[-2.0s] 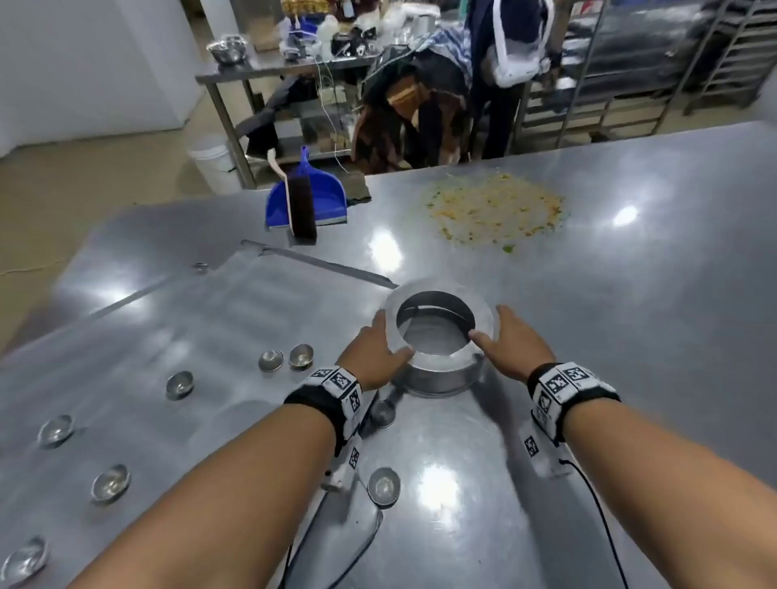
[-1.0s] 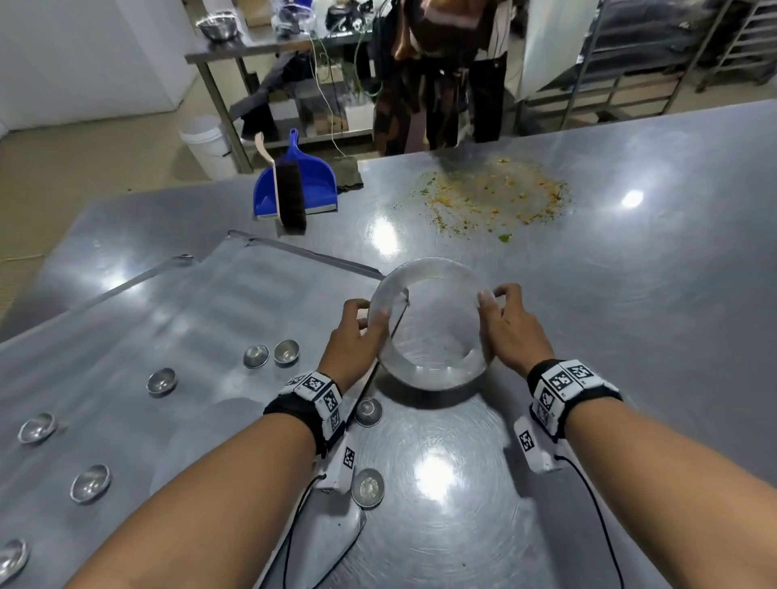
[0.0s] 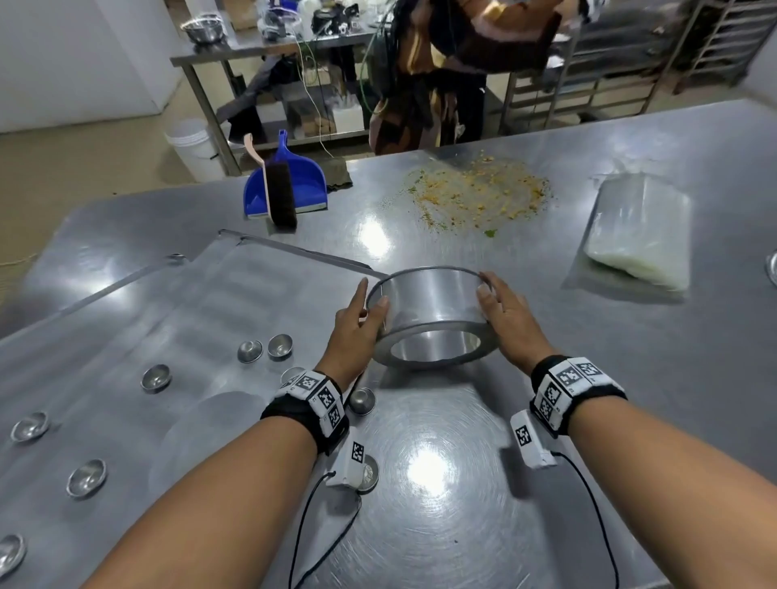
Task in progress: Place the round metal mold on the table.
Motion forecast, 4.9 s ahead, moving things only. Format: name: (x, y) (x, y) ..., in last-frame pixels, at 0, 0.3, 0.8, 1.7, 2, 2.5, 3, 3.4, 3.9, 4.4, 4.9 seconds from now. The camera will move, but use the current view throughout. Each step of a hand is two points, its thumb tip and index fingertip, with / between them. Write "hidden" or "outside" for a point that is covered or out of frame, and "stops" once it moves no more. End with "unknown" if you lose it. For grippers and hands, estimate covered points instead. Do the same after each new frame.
round metal mold ring: (431, 318) (433, 330) (420, 323) (419, 332) stops
flat round metal base disc: (206, 440) (206, 440) (206, 440) (206, 440) (206, 440) (206, 440) (204, 463) (200, 467) (174, 437) (161, 427) (194, 412)
left hand: (384, 295)/(367, 278) (389, 303)/(380, 303) (397, 348)/(363, 307) (318, 351)/(312, 350) (219, 397)/(215, 399) (167, 461)/(158, 448) (170, 459)/(153, 440) (173, 458)/(165, 445) (142, 435)/(133, 422) (123, 424)/(120, 417) (147, 414)/(144, 405)
right hand: (481, 285)/(480, 272) (470, 292)/(484, 294) (441, 336)/(478, 296) (380, 303)/(388, 302) (276, 361)/(291, 364) (244, 431)/(261, 413) (242, 446)/(273, 405) (237, 446)/(271, 402) (222, 409)/(239, 396) (222, 374)/(228, 388) (255, 374)/(250, 364)

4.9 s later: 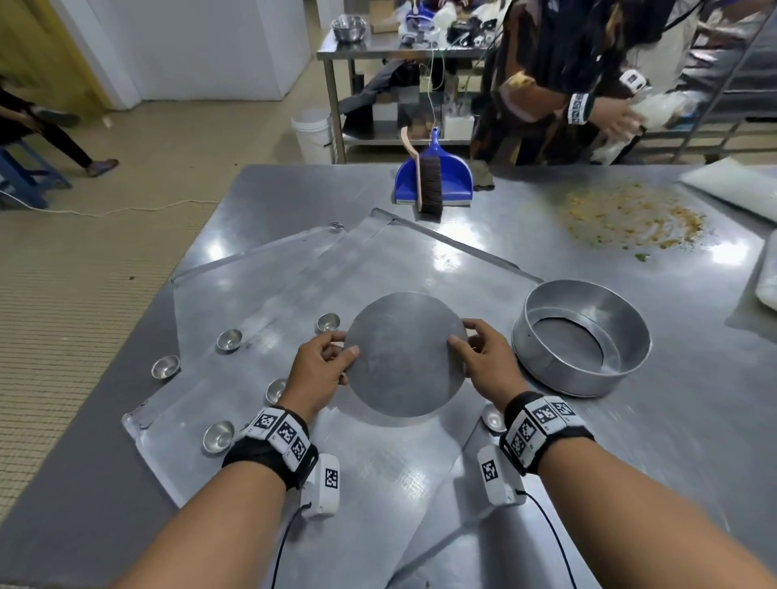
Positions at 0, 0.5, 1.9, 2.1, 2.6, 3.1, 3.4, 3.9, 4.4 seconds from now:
round metal mold ring: (582, 336) (582, 336) (582, 336) (581, 336) (580, 341) (594, 351) (627, 373) (672, 417) (670, 414)
flat round metal base disc: (406, 355) (529, 327) (578, 332) (575, 341) (577, 346) (591, 356) (625, 378) (671, 422) (674, 422)
left hand: (355, 348)/(354, 340) (475, 315)/(475, 291) (543, 313)/(533, 295) (543, 321)/(528, 290) (545, 328)/(526, 297) (561, 342)/(544, 307) (609, 364)/(577, 326) (673, 424)/(622, 366) (684, 448)/(620, 373)
right hand: (450, 336)/(450, 325) (579, 322)/(589, 298) (628, 334)/(632, 316) (624, 340)/(636, 315) (635, 340)/(646, 321) (653, 351)/(659, 333) (692, 374)/(706, 354) (750, 431)/(776, 404) (746, 445)/outside

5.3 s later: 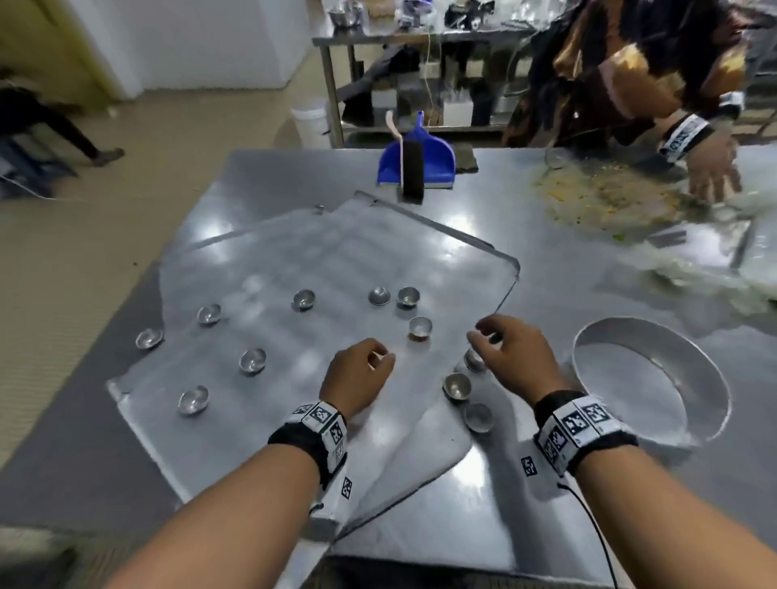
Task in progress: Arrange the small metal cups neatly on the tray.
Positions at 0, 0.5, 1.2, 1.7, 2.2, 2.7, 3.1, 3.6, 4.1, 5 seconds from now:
small metal cup: (456, 387) (456, 387) (453, 376) (363, 392) (327, 409) (327, 411) (327, 411) (327, 411) (327, 411) hidden
small metal cup: (478, 418) (471, 415) (483, 412) (406, 392) (376, 404) (376, 406) (376, 406) (376, 406) (376, 406) hidden
small metal cup: (253, 361) (253, 361) (253, 361) (253, 361) (253, 361) (255, 359) (257, 358) (260, 360) (281, 365) (324, 403)
small metal cup: (420, 328) (420, 328) (420, 328) (420, 328) (420, 328) (420, 328) (416, 329) (417, 327) (397, 340) (376, 398)
left hand: (391, 353)/(387, 356) (425, 389)/(427, 366) (455, 389)/(457, 374) (370, 405)/(367, 377) (333, 423)/(330, 388) (285, 361)/(280, 345) (272, 360)/(259, 335) (269, 364)/(258, 340) (290, 371)/(284, 349) (336, 417)/(324, 385)
right hand: (471, 334)/(476, 331) (472, 409)/(485, 391) (469, 416)/(483, 397) (397, 403)/(402, 392) (364, 418)/(367, 397) (389, 349)/(396, 333) (404, 339)/(409, 321) (409, 336)/(415, 313) (385, 352)/(392, 338) (365, 411)/(367, 380)

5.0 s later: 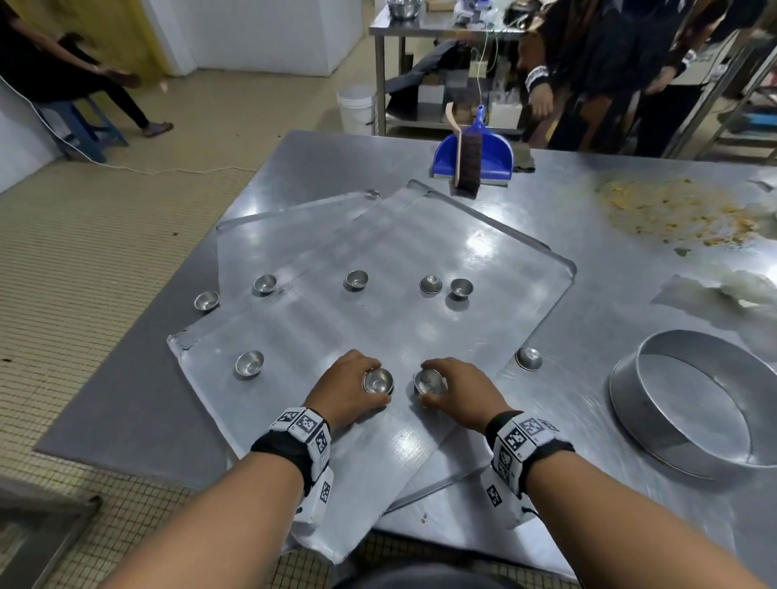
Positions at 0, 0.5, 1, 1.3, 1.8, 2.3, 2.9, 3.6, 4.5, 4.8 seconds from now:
small metal cup: (431, 284) (431, 284) (431, 284) (431, 284) (431, 284) (431, 284) (432, 285) (424, 286) (388, 332) (373, 342)
small metal cup: (460, 289) (460, 289) (460, 289) (460, 289) (460, 289) (461, 287) (460, 292) (462, 298) (437, 330) (433, 343)
left hand: (391, 396)/(379, 363) (384, 404)/(379, 368) (391, 407)/(382, 366) (391, 372)/(379, 367) (376, 326)/(371, 319) (418, 294)/(416, 278) (437, 294)/(434, 272) (433, 292)/(429, 274) (403, 344)/(390, 316) (394, 362)/(380, 333)
right hand: (420, 393)/(422, 364) (418, 400)/(420, 377) (413, 405)/(419, 369) (410, 402)/(420, 370) (440, 315)/(446, 307) (454, 291)/(464, 278) (452, 297)/(463, 273) (454, 299)/(458, 283) (425, 338)/(431, 318) (418, 357)/(426, 335)

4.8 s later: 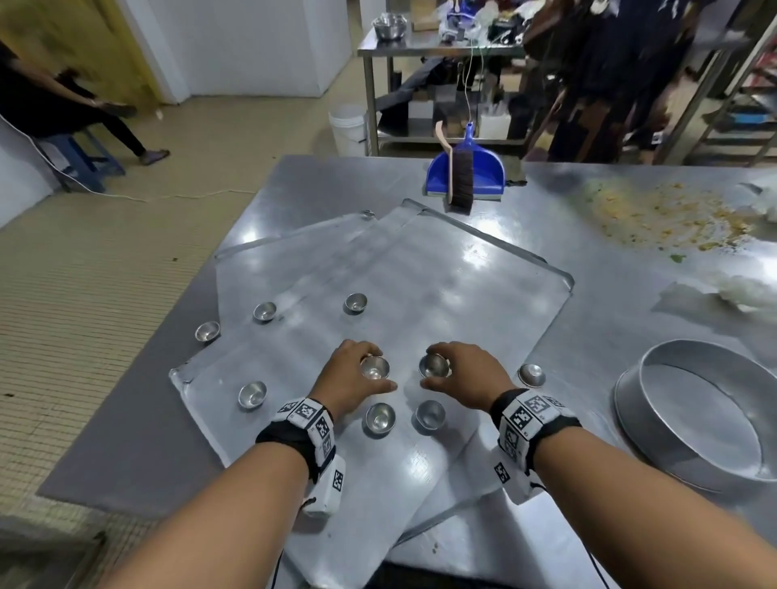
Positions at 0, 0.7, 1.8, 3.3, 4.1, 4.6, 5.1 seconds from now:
small metal cup: (374, 367) (379, 411) stops
small metal cup: (435, 364) (434, 406) (430, 413) stops
small metal cup: (251, 395) (251, 395) (251, 395) (254, 379) (266, 372) (270, 373) (319, 382)
small metal cup: (354, 304) (354, 304) (354, 304) (351, 303) (361, 302) (358, 314) (388, 356)
left hand: (396, 386)/(381, 357) (400, 435)/(388, 396) (401, 425)/(381, 389) (267, 383)/(249, 359) (280, 375)/(261, 354) (287, 380)/(273, 361) (334, 395)/(322, 367)
right hand: (421, 381)/(427, 357) (424, 419)/(426, 388) (413, 427)/(425, 386) (336, 314)/(341, 290) (351, 311)/(356, 299) (345, 331)/(351, 311) (374, 377)/(385, 342)

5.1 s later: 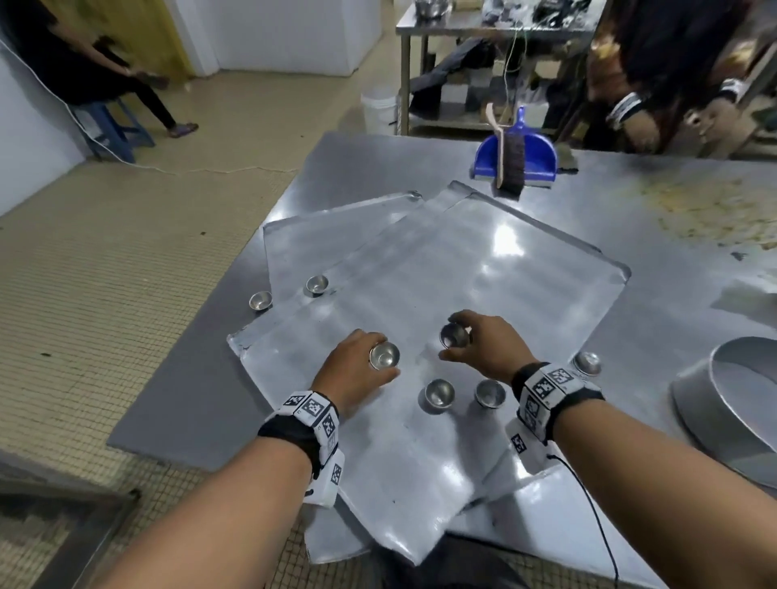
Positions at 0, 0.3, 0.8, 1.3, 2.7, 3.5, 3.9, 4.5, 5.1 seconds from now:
small metal cup: (384, 356) (421, 372) (443, 386) (440, 391) (430, 396) stops
small metal cup: (454, 335) (492, 369) (502, 388) hidden (486, 395) hidden hidden hidden hidden
small metal cup: (260, 301) (260, 301) (260, 301) (260, 301) (260, 301) (260, 301) (270, 307) (274, 309) (294, 299)
small metal cup: (317, 285) (317, 285) (317, 285) (317, 285) (317, 285) (317, 285) (318, 283) (321, 286) (344, 280)
left hand: (400, 370)/(385, 342) (435, 387)/(420, 361) (457, 401)/(441, 367) (454, 407)/(440, 373) (413, 359)/(400, 348) (253, 308)/(246, 301) (264, 309)/(258, 288) (272, 308)/(262, 294) (293, 300)/(284, 288)
right hand: (440, 355)/(449, 321) (473, 387)/(484, 361) (486, 402)/(492, 372) (482, 409)/(486, 377) (460, 338)/(464, 329) (314, 283)/(325, 274) (303, 294)/(314, 266) (310, 293)/(319, 281) (327, 290)/(342, 272)

